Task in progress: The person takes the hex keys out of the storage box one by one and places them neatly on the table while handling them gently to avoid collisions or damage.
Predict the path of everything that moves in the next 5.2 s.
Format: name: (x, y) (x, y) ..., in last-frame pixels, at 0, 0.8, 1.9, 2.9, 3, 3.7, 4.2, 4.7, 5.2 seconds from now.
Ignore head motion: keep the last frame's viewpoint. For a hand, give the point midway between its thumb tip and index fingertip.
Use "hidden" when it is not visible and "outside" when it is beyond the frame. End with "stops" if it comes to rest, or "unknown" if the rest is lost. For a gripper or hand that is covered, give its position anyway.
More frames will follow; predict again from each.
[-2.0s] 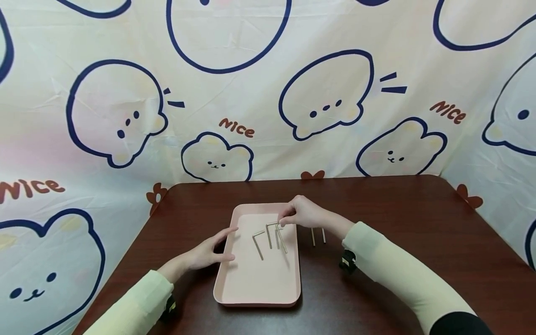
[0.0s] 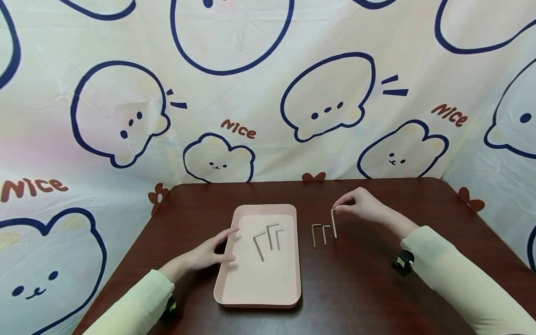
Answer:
gold hex key: (333, 221) (344, 226) (336, 234) stops
right hand: (329, 210) (341, 214) (330, 223) (330, 225) (329, 225) (324, 217) (318, 212) (305, 211) (294, 211)

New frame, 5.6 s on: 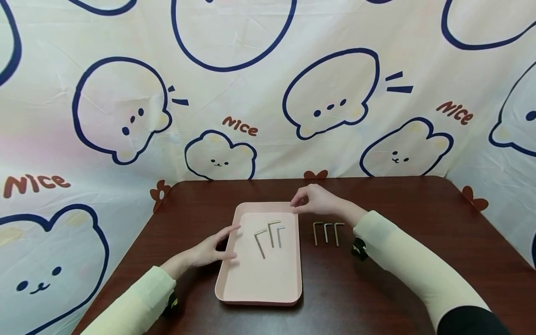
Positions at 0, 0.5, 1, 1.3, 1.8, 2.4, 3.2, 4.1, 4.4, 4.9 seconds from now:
small silver hex key: (279, 236) (279, 236) (279, 236) (279, 237) (278, 238) (277, 239) (276, 237) (289, 226) (299, 223) (314, 220)
right hand: (286, 209) (277, 217) (269, 227) (270, 228) (272, 231) (271, 232) (270, 226) (283, 215) (292, 213) (309, 211)

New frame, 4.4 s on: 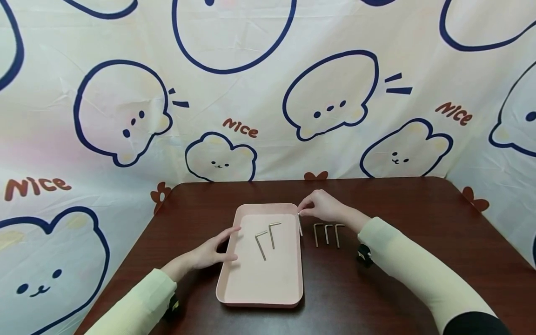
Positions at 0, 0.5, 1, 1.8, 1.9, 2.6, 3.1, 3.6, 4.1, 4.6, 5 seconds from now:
small silver hex key: (300, 224) (315, 221) (331, 225) (350, 223) (352, 223) (357, 227) (355, 231) (349, 232) stops
right hand: (293, 215) (309, 212) (325, 216) (345, 213) (346, 213) (350, 216) (348, 221) (344, 222) stops

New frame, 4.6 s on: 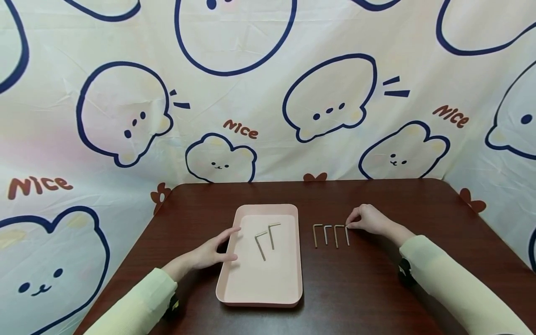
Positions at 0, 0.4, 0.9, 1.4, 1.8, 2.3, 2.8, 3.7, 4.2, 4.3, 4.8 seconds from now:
right hand: (342, 226) (341, 226) (339, 216) (324, 210) (311, 208) (298, 208) (285, 215) (267, 227) stops

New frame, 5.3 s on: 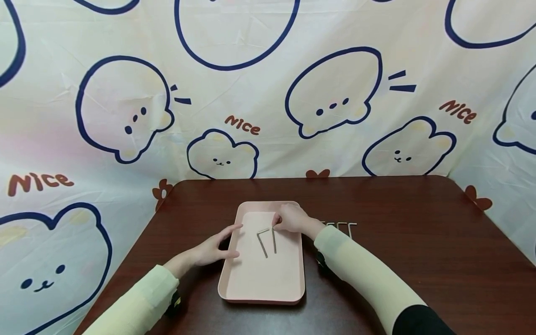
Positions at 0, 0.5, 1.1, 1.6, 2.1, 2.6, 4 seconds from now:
long gold hex key: (274, 238) (273, 239) (277, 236) (279, 235) (285, 231) (296, 226) (345, 221)
right hand: (268, 228) (270, 227) (269, 222) (271, 219) (276, 218) (288, 214) (336, 207)

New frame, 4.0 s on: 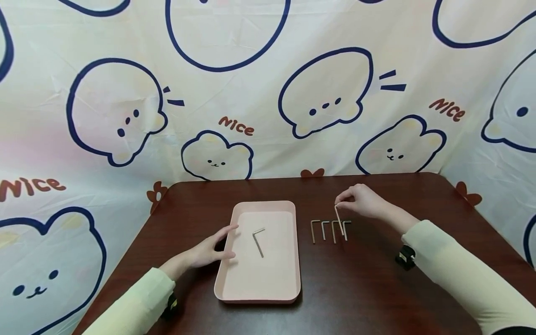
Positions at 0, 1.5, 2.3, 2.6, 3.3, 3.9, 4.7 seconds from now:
long gold hex key: (339, 220) (359, 225) (356, 230) stops
right hand: (331, 206) (352, 214) (349, 218) (349, 219) (348, 219) (347, 219) (331, 206)

